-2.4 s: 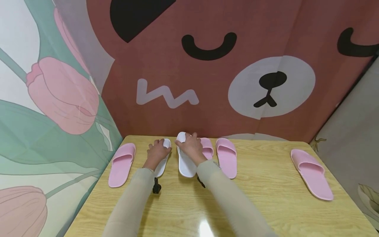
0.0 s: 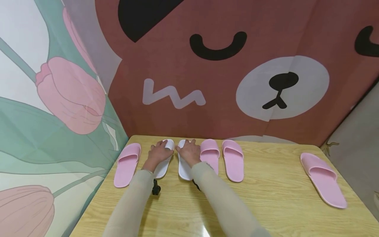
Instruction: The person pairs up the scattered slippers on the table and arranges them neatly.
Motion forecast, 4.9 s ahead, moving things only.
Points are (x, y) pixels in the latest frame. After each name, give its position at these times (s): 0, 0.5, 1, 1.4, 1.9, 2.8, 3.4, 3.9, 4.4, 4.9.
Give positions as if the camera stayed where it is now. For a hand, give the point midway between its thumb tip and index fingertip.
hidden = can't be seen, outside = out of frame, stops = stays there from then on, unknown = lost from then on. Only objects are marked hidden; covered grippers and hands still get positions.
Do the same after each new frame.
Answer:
right hand: (183, 144) (183, 147) (181, 147) (181, 147) (182, 147) (182, 145) (184, 143) (187, 142) (187, 140) (188, 138)

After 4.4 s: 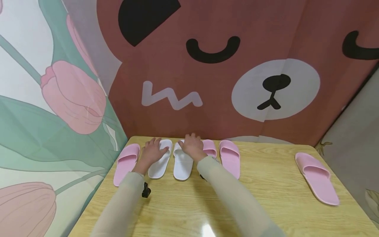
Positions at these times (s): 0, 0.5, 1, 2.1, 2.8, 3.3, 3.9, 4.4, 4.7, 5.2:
left hand: (166, 143) (162, 143) (159, 144) (150, 147) (145, 148) (143, 148) (141, 151) (140, 152) (138, 153) (137, 154)
right hand: (184, 140) (186, 138) (189, 136) (196, 136) (206, 138) (214, 139) (226, 141) (232, 143) (235, 143) (242, 145)

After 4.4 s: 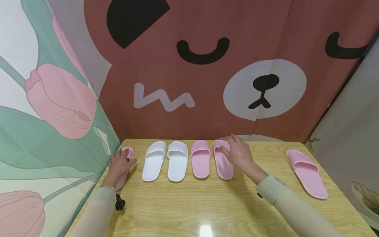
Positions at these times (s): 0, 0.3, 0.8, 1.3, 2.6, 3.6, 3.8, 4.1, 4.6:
right hand: (225, 143) (228, 143) (235, 144) (241, 145) (269, 147) (276, 149) (277, 150) (279, 151) (282, 152)

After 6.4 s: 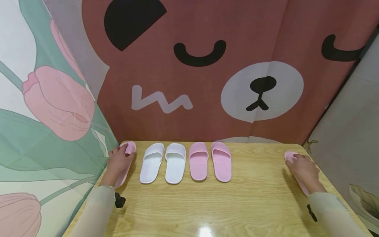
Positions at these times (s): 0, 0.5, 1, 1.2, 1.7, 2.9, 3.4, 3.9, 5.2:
pink slipper: (123, 165) (123, 164) (123, 164) (123, 164) (125, 163) (128, 162) (130, 161) (132, 161) (137, 160)
left hand: (131, 149) (131, 148) (132, 148) (133, 148) (134, 147) (138, 146) (140, 146) (142, 146) (147, 145)

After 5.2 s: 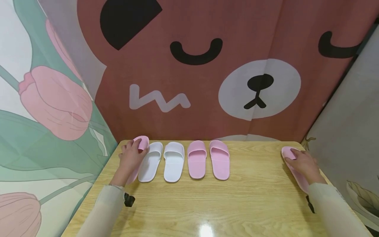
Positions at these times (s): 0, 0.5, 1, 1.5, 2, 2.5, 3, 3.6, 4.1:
pink slipper: (135, 159) (137, 159) (140, 159) (142, 158) (145, 158) (148, 157) (152, 157) (156, 157) (160, 157)
pink slipper: (300, 170) (298, 168) (297, 167) (296, 168) (295, 168) (295, 168) (293, 169) (289, 166) (287, 167)
left hand: (145, 144) (146, 144) (149, 143) (152, 143) (154, 142) (157, 141) (162, 142) (166, 142) (170, 141)
right hand: (292, 153) (290, 151) (289, 150) (287, 150) (286, 150) (286, 150) (284, 150) (280, 148) (278, 149)

